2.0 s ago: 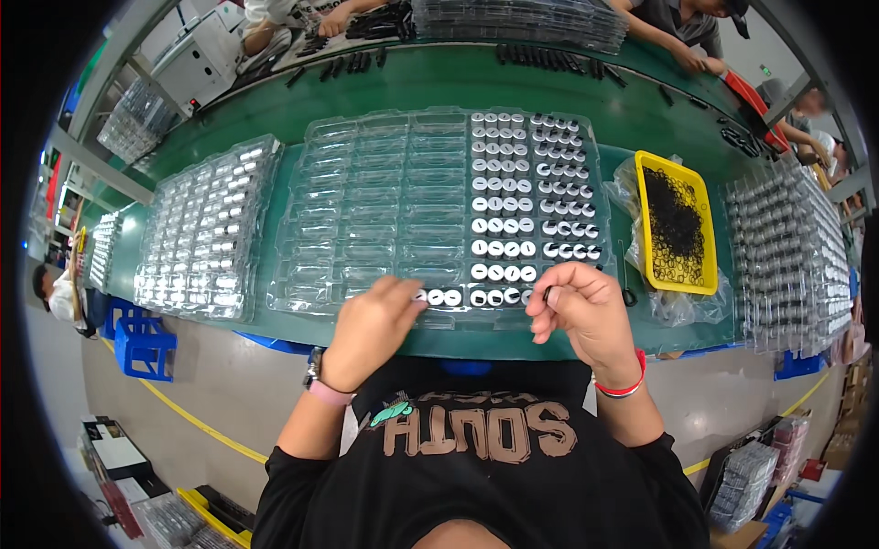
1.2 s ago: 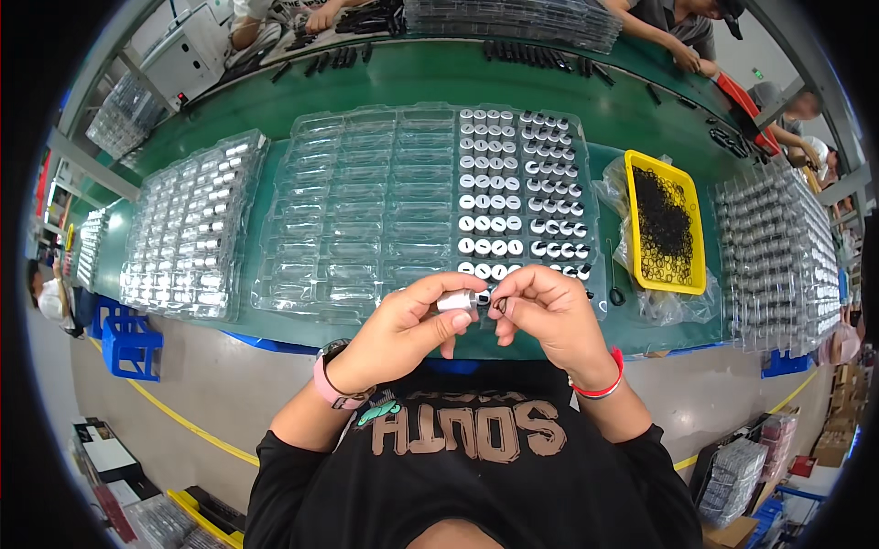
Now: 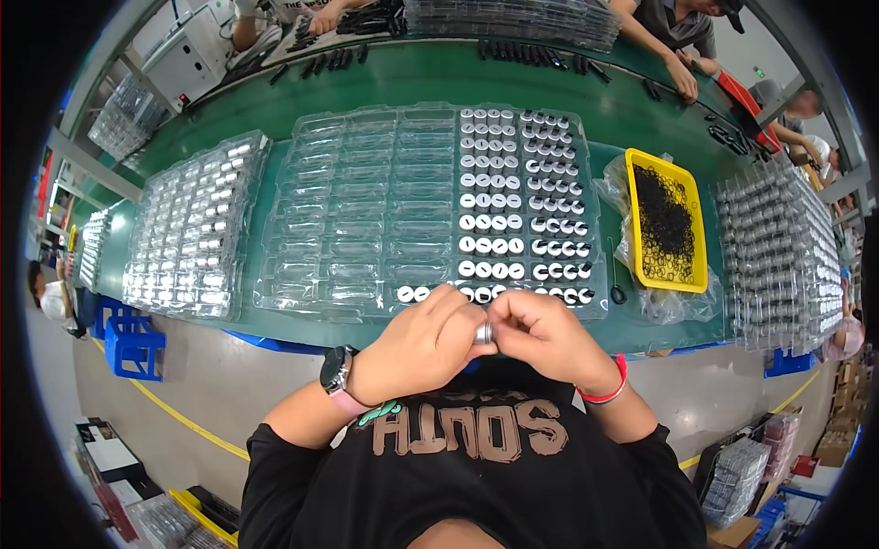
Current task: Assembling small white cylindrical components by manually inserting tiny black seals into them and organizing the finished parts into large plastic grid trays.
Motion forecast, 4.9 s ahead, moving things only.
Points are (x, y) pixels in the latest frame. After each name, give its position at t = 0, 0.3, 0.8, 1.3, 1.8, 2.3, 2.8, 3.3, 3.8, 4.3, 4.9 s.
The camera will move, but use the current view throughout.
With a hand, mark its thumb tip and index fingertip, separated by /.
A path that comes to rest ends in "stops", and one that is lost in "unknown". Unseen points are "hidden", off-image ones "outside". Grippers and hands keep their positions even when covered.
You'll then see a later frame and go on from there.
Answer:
small silver-white cylinder: (482, 332) (434, 293) (408, 293) (389, 294) stops
small silver-white cylinder: hidden hidden hidden hidden hidden hidden (402, 314) (472, 319) (492, 337) (426, 275) (433, 272)
small silver-white cylinder: hidden hidden hidden hidden hidden hidden hidden hidden hidden (411, 320) (395, 291)
tiny black seal ring: (489, 332) (438, 278) hidden hidden hidden hidden hidden hidden hidden hidden hidden
tiny black seal ring: hidden hidden hidden hidden hidden hidden (498, 309) (487, 321) (501, 336) hidden hidden
left hand: (491, 339)/(482, 318) (432, 290)/(437, 283) (384, 309)/(388, 289) (199, 251)/(200, 248) (204, 256)/(199, 254) (202, 252)/(198, 249) (412, 325)/(427, 285) (482, 339)/(480, 308) (495, 353)/(488, 323) (416, 272)/(437, 277) (429, 282)/(431, 267)
right hand: (500, 317)/(499, 320) (528, 290)/(524, 286) (534, 293)/(528, 280) (541, 315)/(538, 304) (506, 302)/(500, 294) (530, 297)/(526, 285) (507, 312)/(503, 307) (494, 328)/(488, 323) (508, 323)/(508, 315) (575, 282)/(572, 279) (681, 259)/(679, 253)

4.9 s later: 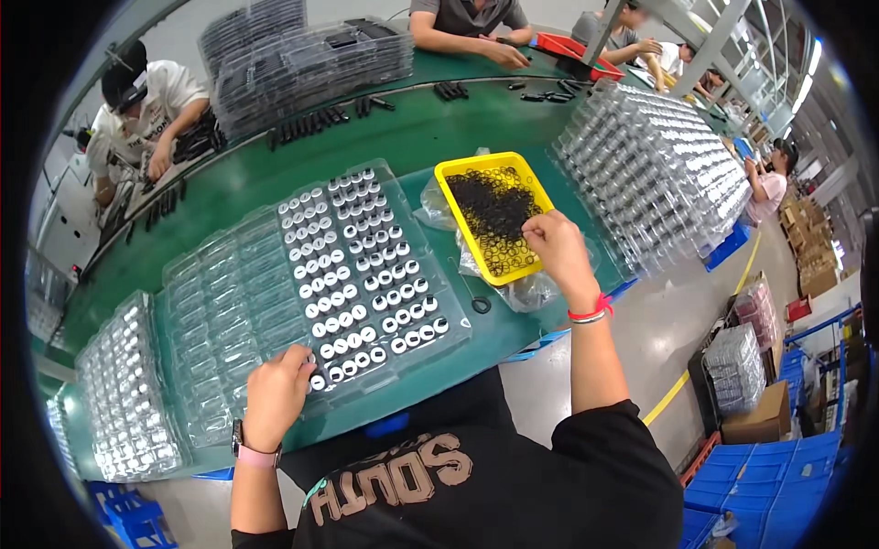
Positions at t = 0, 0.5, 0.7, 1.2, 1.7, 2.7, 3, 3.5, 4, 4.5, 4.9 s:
small silver-white cylinder: (270, 397) (253, 382) (254, 381) (263, 385) (306, 383) (371, 391) (326, 380) (290, 366) stops
tiny black seal ring: hidden hidden hidden hidden (422, 283) (380, 385) (329, 365) hidden hidden hidden hidden
left hand: (309, 372)/(304, 358) (248, 359)/(246, 345) (240, 364)/(240, 346) (257, 382)/(273, 365) (312, 388)/(313, 363) (382, 394)/(369, 377) (341, 381)/(332, 366) (292, 372)/(290, 355) (139, 411)/(135, 410) (150, 398)/(144, 399) (134, 400)/(133, 397)
right hand: (535, 236)/(531, 232) (511, 236)/(511, 236) (521, 233)/(518, 229) (520, 228)/(518, 220) (429, 285)/(419, 281) (383, 369)/(382, 370) (386, 356)/(384, 354) (404, 336)/(400, 333) (421, 314)/(419, 314) stops

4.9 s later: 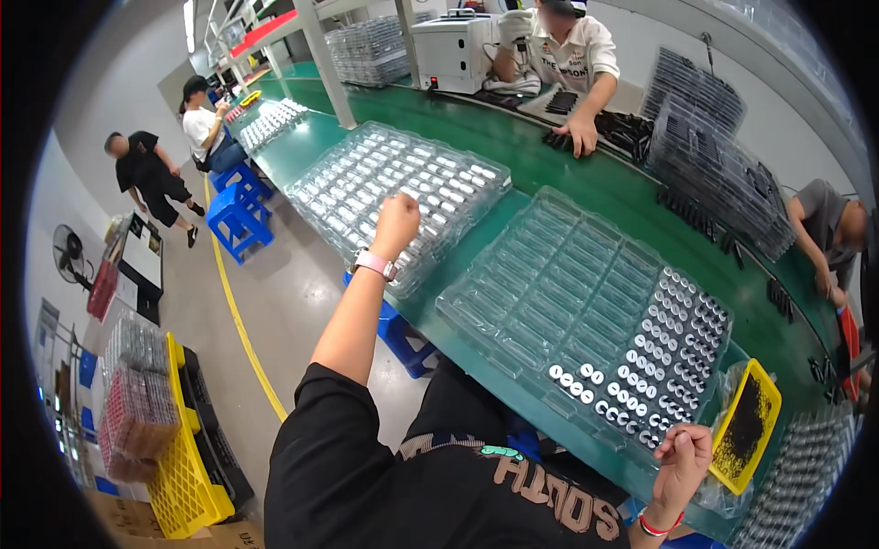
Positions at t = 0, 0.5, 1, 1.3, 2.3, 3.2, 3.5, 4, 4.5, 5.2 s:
small silver-white cylinder: hidden hidden (605, 411) (608, 415) (578, 347) (585, 361) stops
small silver-white cylinder: hidden hidden hidden hidden hidden (556, 336) (567, 351) (590, 375) (619, 403) (629, 438)
tiny black seal ring: hidden hidden hidden hidden hidden hidden hidden hidden (733, 426) (636, 445)
left hand: (413, 207)/(412, 204) (420, 212)/(420, 206) (606, 429)/(621, 410) (607, 433)/(612, 412) (574, 352)/(585, 340) (560, 325)/(573, 310) (568, 337)/(580, 335) (593, 367)/(605, 373) (622, 414)/(635, 407) (627, 455)/(632, 437)
right hand: (684, 432)/(685, 431) (651, 415)/(653, 408) (626, 424)/(624, 419) (618, 432)/(621, 427) (734, 446)/(734, 440) (748, 437)/(749, 433) (746, 431)/(749, 427) (754, 439)/(756, 431) (737, 429)/(737, 421) (637, 457)/(638, 450)

